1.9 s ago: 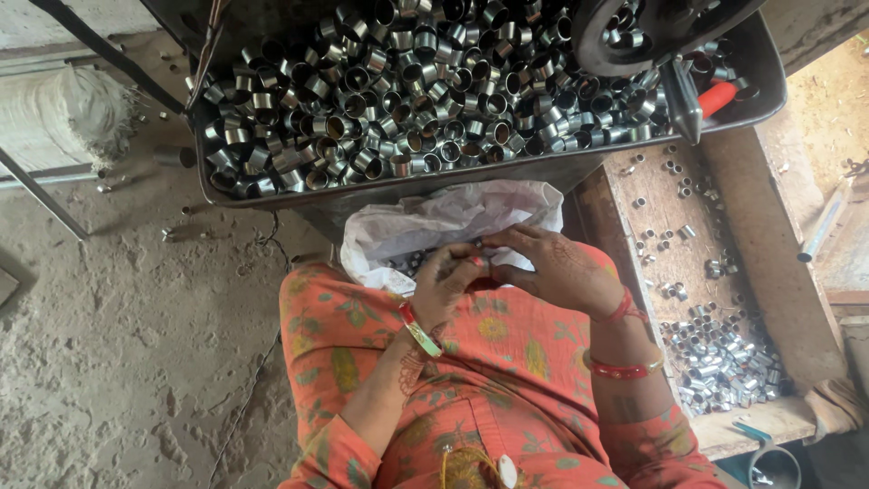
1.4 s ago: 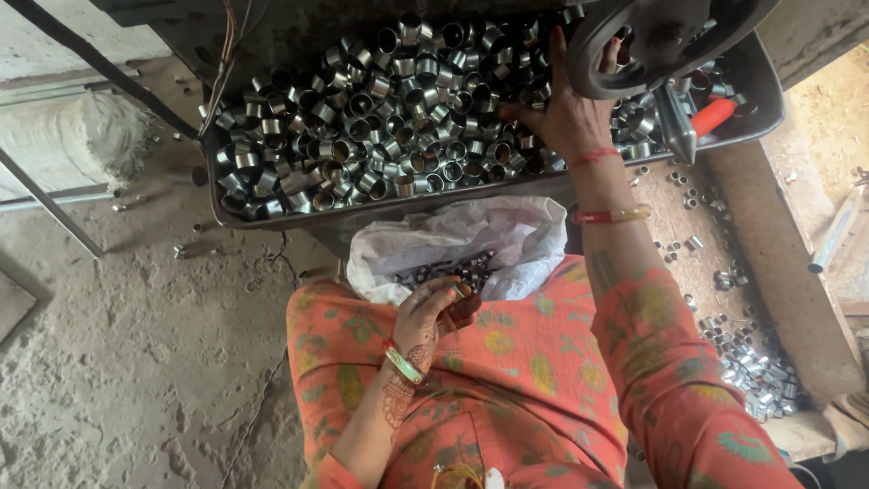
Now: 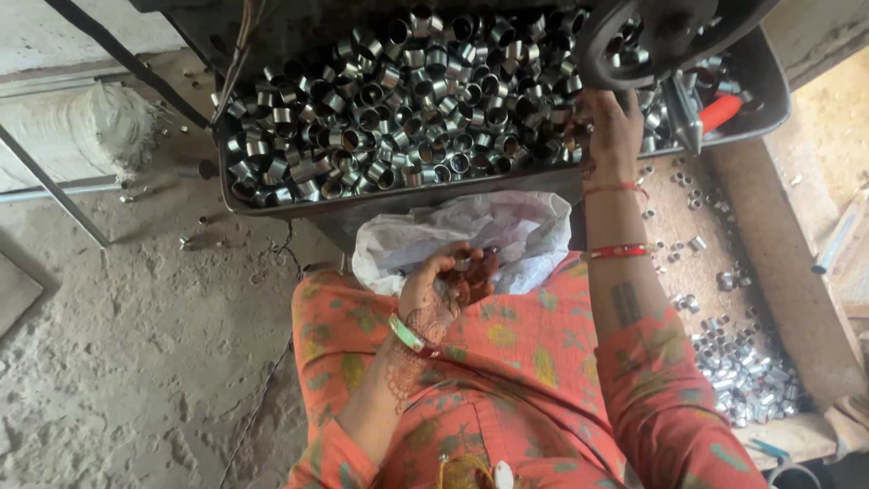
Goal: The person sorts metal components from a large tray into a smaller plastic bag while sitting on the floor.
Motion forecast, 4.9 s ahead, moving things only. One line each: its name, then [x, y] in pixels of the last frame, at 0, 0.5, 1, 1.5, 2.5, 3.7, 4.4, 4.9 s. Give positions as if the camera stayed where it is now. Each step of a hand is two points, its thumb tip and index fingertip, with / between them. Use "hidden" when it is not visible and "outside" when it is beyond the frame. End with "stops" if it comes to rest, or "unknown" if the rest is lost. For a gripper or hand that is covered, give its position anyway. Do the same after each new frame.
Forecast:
small bunch of steel rings: [460, 266] [456, 263] [455, 272] [455, 263] [474, 264] [489, 291] [481, 275] [484, 278]
left hand: [448, 261]/[464, 248] [445, 251]/[467, 244] [447, 258]/[466, 254] [446, 248]/[467, 245] [459, 233]/[483, 232] [494, 295]/[500, 284] [462, 250]/[486, 262] [469, 268]/[477, 257]
right hand: [595, 86]/[597, 84] [501, 147]/[531, 76] [514, 141]/[529, 69] [566, 98]/[562, 61] [485, 264]/[480, 222] [505, 293]/[510, 264] [492, 247]/[491, 239] [510, 266]/[503, 235]

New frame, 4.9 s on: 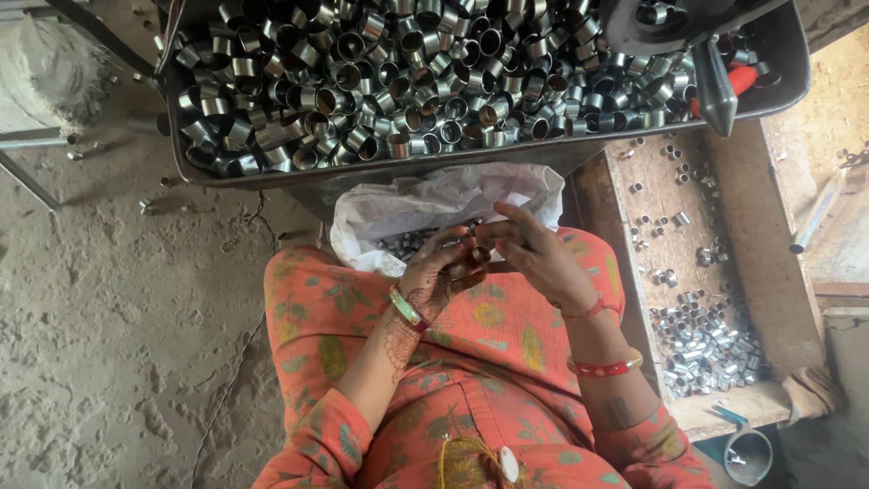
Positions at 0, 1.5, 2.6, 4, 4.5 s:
left hand: [457, 243]/[465, 231] [412, 252]/[412, 246] [447, 313]/[435, 283] [421, 290]/[420, 284] [419, 307]/[424, 279]
right hand: [501, 242]/[494, 208] [437, 317]/[438, 308] [472, 312]/[465, 289] [434, 209]/[438, 176] [428, 229]/[441, 184]

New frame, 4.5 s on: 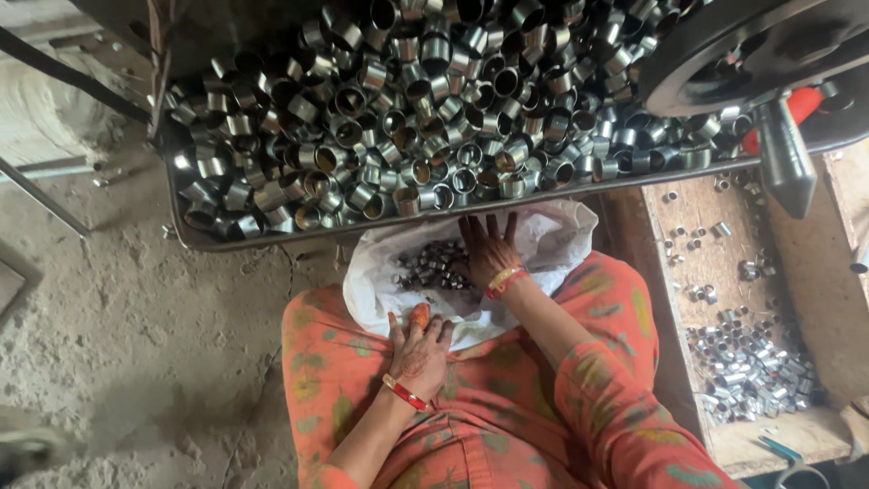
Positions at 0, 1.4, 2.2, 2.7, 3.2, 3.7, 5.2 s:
white plastic bag: [464, 269] [463, 251] [460, 267] stops
handful of steel rings: hidden hidden [586, 15] [493, 235] [461, 321] [464, 343] [453, 310]
left hand: [442, 351]/[447, 320] [481, 322]/[480, 307] [467, 312]/[473, 304] [427, 267]/[481, 267] [449, 286]/[472, 299] [465, 305]/[486, 312] [442, 275]/[468, 275]
right hand: [452, 261]/[466, 212] [448, 110]/outside [564, 19]/outside [532, 216]/[511, 200] [493, 271]/[492, 239] [477, 165]/[517, 44] [543, 286]/[510, 265]

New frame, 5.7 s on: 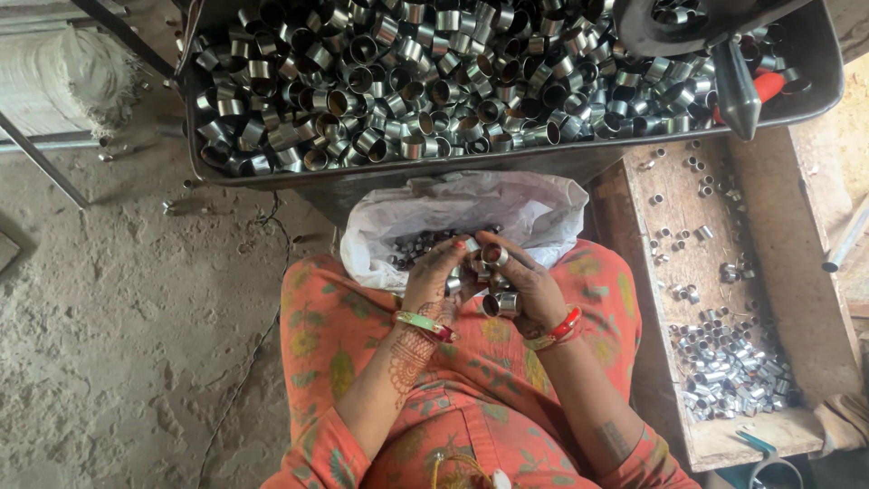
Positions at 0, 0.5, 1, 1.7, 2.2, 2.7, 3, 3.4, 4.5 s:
handful of steel rings: [459, 269] [464, 253] [469, 255] [403, 261] [341, 279] [310, 310] [305, 330] [336, 306] [441, 273]
handful of steel rings: [497, 281] [504, 274] [504, 272] [447, 269] [393, 258] [360, 288] [363, 301] [400, 277] [500, 275]
left hand: [455, 245]/[466, 240] [472, 264]/[466, 235] [486, 273]/[474, 229] [423, 266]/[413, 236] [338, 276]/[335, 256] [311, 306]/[310, 278] [306, 326]/[304, 299] [343, 310]/[337, 279] [425, 277]/[444, 243]
right hand: [498, 253]/[482, 237] [512, 242]/[486, 239] [508, 250]/[491, 242] [444, 242]/[431, 241] [387, 230]/[376, 231] [346, 263]/[339, 268] [347, 273]/[340, 278] [393, 254]/[378, 255] [503, 250]/[493, 254]

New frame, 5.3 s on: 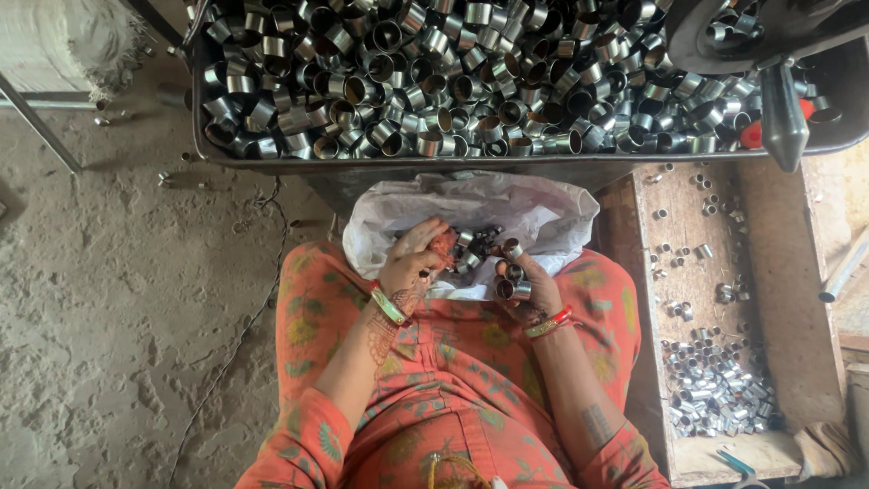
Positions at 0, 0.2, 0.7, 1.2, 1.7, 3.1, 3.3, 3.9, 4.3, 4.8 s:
handful of steel rings: [511, 272] [505, 270] [474, 275] [468, 277] [469, 266] hidden hidden hidden hidden hidden
few steel rings: hidden hidden hidden hidden hidden [465, 296] [465, 299] [455, 277] [462, 268] [464, 257]
left hand: [436, 264]/[439, 246] [452, 286]/[451, 288] [459, 288]/[476, 256] [462, 269]/[473, 249] [444, 245]/[463, 243] [472, 266]/[483, 270] [472, 268]/[484, 272] [434, 227]/[473, 234] [440, 227]/[479, 235] [449, 230]/[468, 218]
right hand: [518, 248]/[497, 252] [516, 248]/[499, 249] [484, 253]/[486, 244] [478, 261]/[492, 253] [517, 241]/[503, 246] [521, 140]/[556, 71] [523, 144]/[549, 76] [551, 162]/[546, 131] [480, 274]/[470, 237] [585, 134]/[604, 101]

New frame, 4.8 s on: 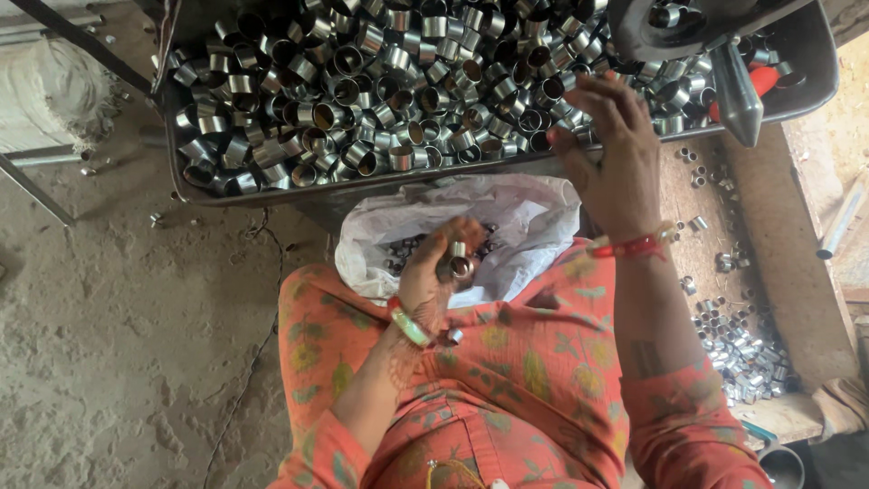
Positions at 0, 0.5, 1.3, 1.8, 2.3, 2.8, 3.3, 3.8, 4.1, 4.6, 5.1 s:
shiny steel ring: hidden hidden hidden [632, 112] [824, 87] hidden hidden hidden hidden hidden hidden
left hand: [440, 235]/[458, 221] [407, 233]/[427, 226] [451, 253]/[459, 243] [546, 230]/[556, 211] [633, 200]/[663, 178] [868, 310]/outside [817, 301]/outside [756, 266]/[828, 226] [549, 196]/[571, 167] [446, 62]/outside [501, 207]/[487, 173]
right hand: [555, 129]/[568, 94] [449, 352]/[439, 343] [520, 231]/[521, 217] [615, 105]/[624, 97] [823, 94]/[856, 81] outside outside [575, 127]/[599, 76] [484, 136]/[537, 38] [476, 120]/[522, 34] [512, 80]/[508, 45]

